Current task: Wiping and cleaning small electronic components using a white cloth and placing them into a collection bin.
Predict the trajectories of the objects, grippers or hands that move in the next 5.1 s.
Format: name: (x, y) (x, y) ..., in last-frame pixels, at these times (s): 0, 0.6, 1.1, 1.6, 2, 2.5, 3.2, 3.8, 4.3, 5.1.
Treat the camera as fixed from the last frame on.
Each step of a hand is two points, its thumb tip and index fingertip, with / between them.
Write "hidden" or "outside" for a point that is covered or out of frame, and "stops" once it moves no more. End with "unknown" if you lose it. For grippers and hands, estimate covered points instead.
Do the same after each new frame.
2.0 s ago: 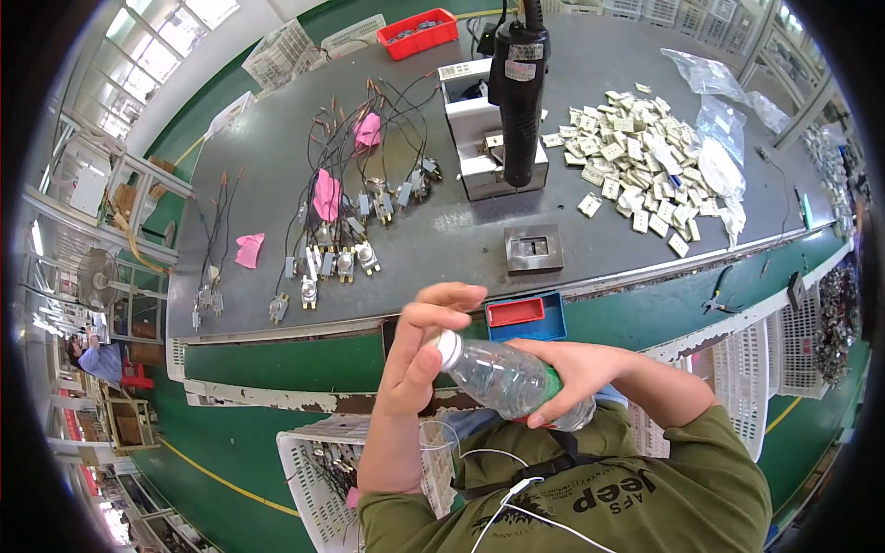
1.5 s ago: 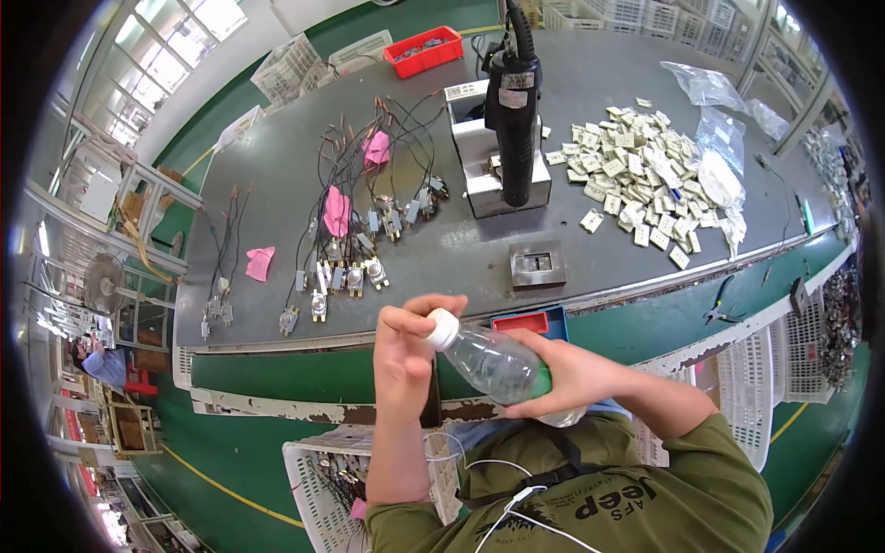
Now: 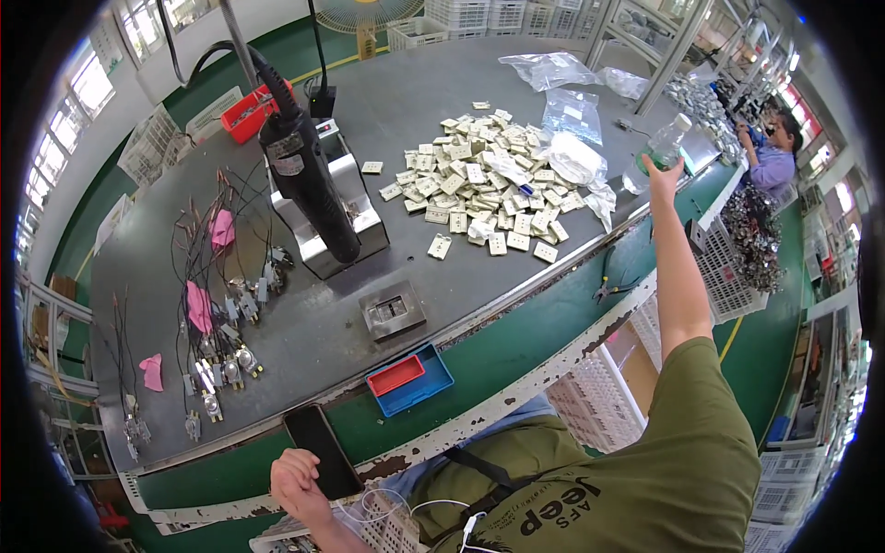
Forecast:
white cloth: (507, 170) (507, 166) (400, 306) (318, 402) (316, 407) (336, 429) (325, 409) (276, 417) (307, 430) (302, 431)
small blue-handled screwdriver: (526, 189) (526, 183) (430, 305) (363, 397) (352, 409) (369, 427) (366, 420) (400, 435) (333, 403) (324, 406)
left hand: (278, 470)/(303, 486) (309, 462)/(292, 442) (307, 443)/(289, 428) (343, 423)/(275, 409) (341, 420)/(286, 402) (308, 422)/(289, 421) (312, 421)/(297, 420) (271, 422)/(263, 417) (293, 421)/(285, 416) (287, 420)/(278, 415)
right hand: (643, 152)/(676, 153) (526, 186)/(531, 175) (462, 297)/(455, 280) (374, 403)/(365, 385) (372, 405)/(373, 406) (390, 420)/(383, 421) (386, 402)/(383, 412) (420, 433)/(401, 432) (320, 429)/(315, 402) (312, 437)/(311, 404)

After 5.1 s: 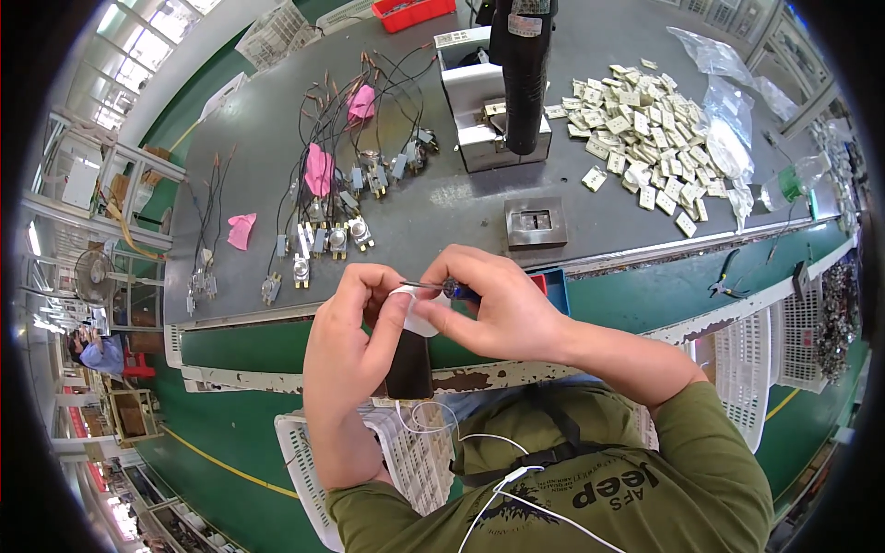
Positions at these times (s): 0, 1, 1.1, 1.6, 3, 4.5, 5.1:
white cloth: (416, 311) (459, 306) (458, 301) (441, 304) (409, 294) (386, 304) (426, 293)
small blue-handled screwdriver: (454, 290) (511, 259) (514, 254) (487, 266) (492, 257) (431, 333) (452, 321)
left hand: (402, 295)/(393, 287) (415, 280)/(403, 268) (414, 279)/(401, 268) (428, 284)/(419, 272) (387, 275)/(382, 274) (380, 284)/(370, 279) (435, 346)/(438, 321)
right hand: (423, 321)/(435, 285) (478, 278)/(480, 282) (481, 274)/(485, 279) (441, 304)/(426, 260) (459, 263)/(454, 268) (421, 339)/(394, 340) (436, 331)/(412, 304)

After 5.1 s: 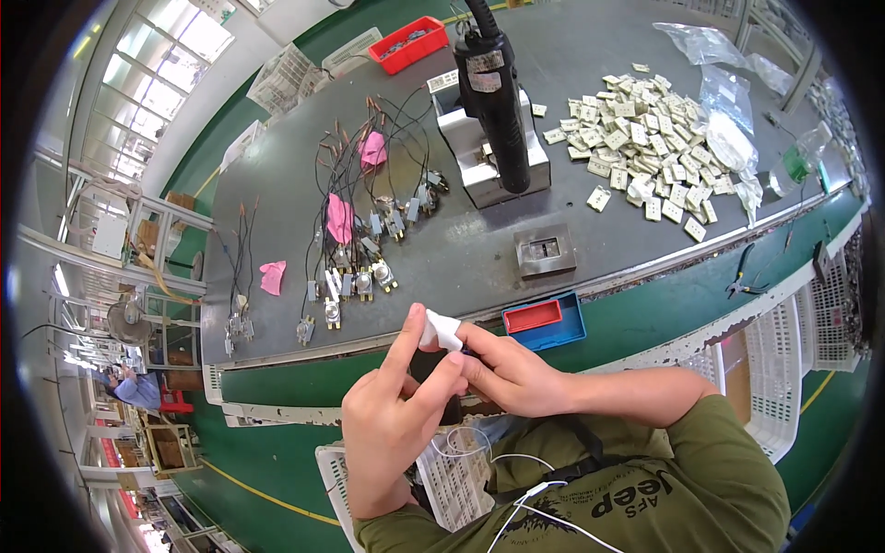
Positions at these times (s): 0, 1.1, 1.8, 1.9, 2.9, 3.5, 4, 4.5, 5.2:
white cloth: (441, 332) (460, 331) (465, 334) (465, 334) (542, 310) (550, 315) (546, 311) (524, 361) (520, 374)
small blue-handled screwdriver: (467, 354) (473, 349) (506, 349) (506, 350) (576, 314) (564, 310) (576, 301) (561, 350) (554, 365)
grey electronic component with black wire: (383, 275) (383, 275) (383, 275) (383, 275) (393, 333) (456, 388) (462, 382) (476, 381) (489, 391)
left hand: (452, 378)/(450, 357) (436, 325)/(436, 319) (455, 340)/(448, 326) (456, 339)/(451, 327) (376, 325)/(404, 309) (475, 409)/(448, 371) (478, 404)/(449, 371) (491, 407)/(460, 368) (500, 418)/(475, 380)
right hand: (453, 365)/(431, 342) (481, 341)/(453, 320) (479, 323)/(472, 324) (479, 325)/(471, 326) (550, 317)/(547, 310) (561, 314)/(558, 308) (564, 310)/(558, 304) (545, 365)/(534, 358) (534, 382)/(524, 377)

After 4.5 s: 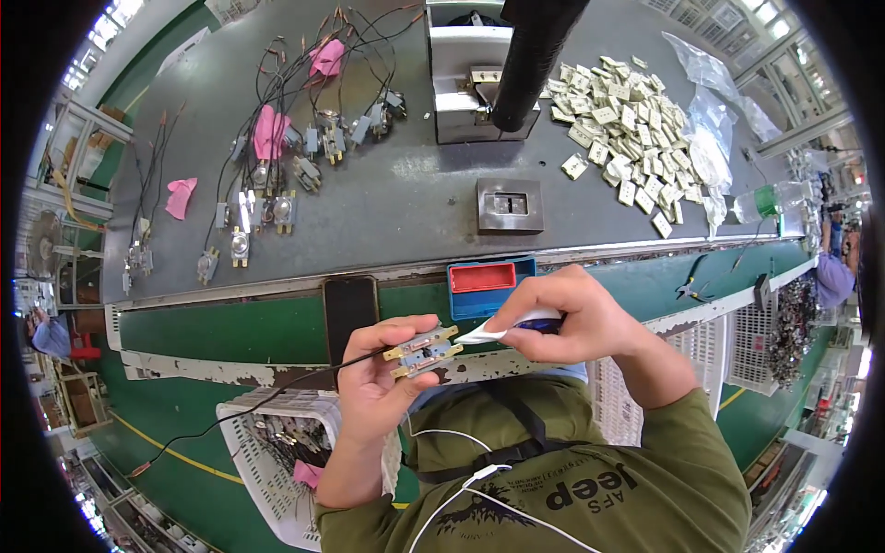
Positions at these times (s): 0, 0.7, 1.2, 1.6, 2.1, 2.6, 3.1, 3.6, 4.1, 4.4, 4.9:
white cloth: (487, 332) (481, 348) (477, 350) (473, 351) (474, 348) (472, 350) (469, 353) (471, 351) (473, 350) (476, 356) (474, 363)
small blue-handled screwdriver: (534, 325) (524, 341) (522, 342) (520, 342) (522, 339) (523, 340) (518, 345) (520, 341) (525, 341) (527, 350) (524, 352)
grey electronic component with black wire: (423, 351) (441, 367) (434, 367) stops
left hand: (438, 384)/(403, 332) (448, 399)/(421, 350) (444, 398)/(417, 349) (443, 396)/(413, 347) (442, 394)/(412, 347) (443, 396)/(413, 347) (443, 397)/(413, 346) (442, 399)/(411, 346) (436, 406)/(409, 341) (441, 395)/(407, 343) (444, 397)/(412, 347)
right hand: (511, 339)/(500, 329) (498, 359)/(485, 352) (496, 358)/(488, 352) (497, 358)/(487, 351) (496, 354)/(487, 347) (496, 357)/(486, 348) (496, 359)/(484, 349) (496, 357)/(484, 347) (501, 356)/(490, 347) (505, 366)/(495, 356) (499, 372)/(489, 362)

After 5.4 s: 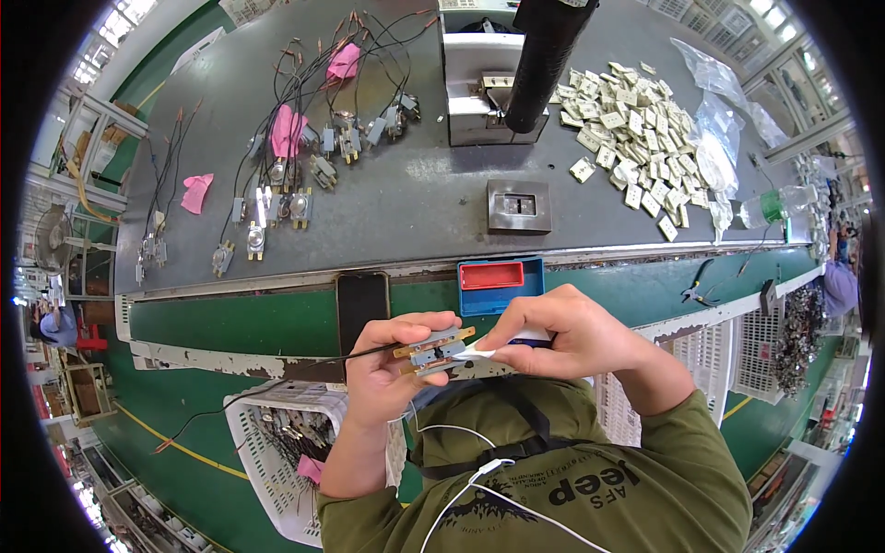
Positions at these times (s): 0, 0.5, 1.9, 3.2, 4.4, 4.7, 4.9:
white cloth: (480, 353) (480, 357) (480, 354) (544, 303) (489, 299) (482, 288) (437, 274)
small blue-handled screwdriver: (527, 343) (527, 346) (528, 344) (585, 299) (508, 316) (513, 308) (527, 298)
grey electronic component with black wire: (436, 350) (435, 352) (435, 352) (304, 344) hidden hidden hidden
left hand: (449, 387)/(418, 336) (448, 387)/(418, 337) (448, 388)/(418, 338) (305, 367)/(272, 336) (464, 324)/(462, 290) (444, 294)/(439, 284) (420, 279)/(412, 271)
right hand: (502, 361)/(493, 353) (503, 363)/(494, 355) (501, 361)/(493, 353) (551, 304)/(552, 298) (482, 335)/(470, 244) (487, 337)/(475, 238) (515, 310)/(495, 266)

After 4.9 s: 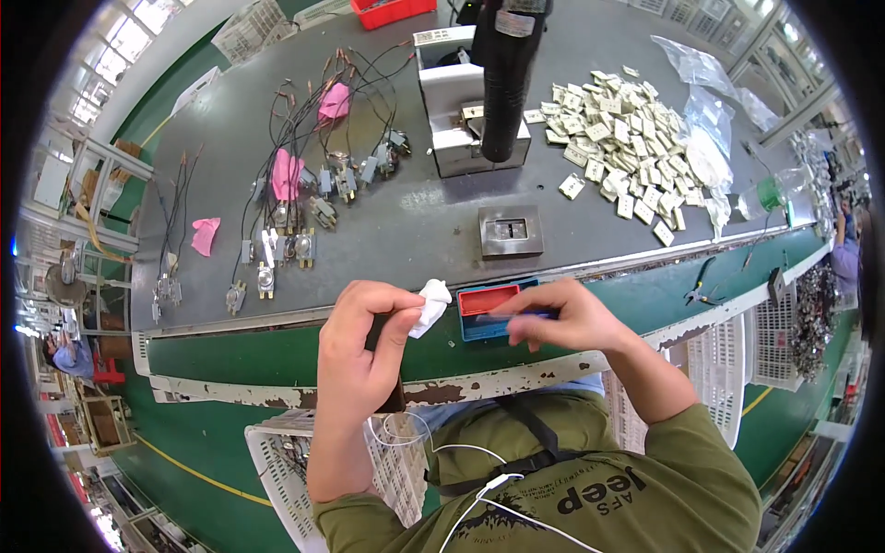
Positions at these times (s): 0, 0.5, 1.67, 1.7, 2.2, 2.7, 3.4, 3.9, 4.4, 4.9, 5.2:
white cloth: (430, 306) (451, 303) (419, 323) (418, 321) (419, 321) (420, 312) (434, 301) (426, 300) (400, 310) (360, 313) (358, 310)
small blue-handled screwdriver: (523, 319) (504, 282) (484, 292) (486, 292) (494, 289) (493, 282) (529, 265) (528, 262) (472, 274) (423, 349) (413, 351)
left hand: (415, 311)/(407, 304) (422, 309)/(419, 298) (389, 319)/(390, 311) (388, 319)/(390, 311) (380, 311)/(381, 293) (380, 295)/(387, 280) (386, 302)/(381, 294) (376, 280)/(359, 274) (377, 280)/(361, 277) (345, 273)/(331, 270) (345, 274)/(334, 269)
right hand: (512, 332)/(491, 291) (462, 309)/(467, 291) (435, 332)/(444, 307) (436, 330)/(446, 308) (449, 319)/(461, 305) (452, 322)/(464, 295) (485, 291)/(505, 267) (482, 278)/(504, 264) (458, 292)/(436, 259) (428, 362)/(386, 335) (413, 367)/(378, 348)

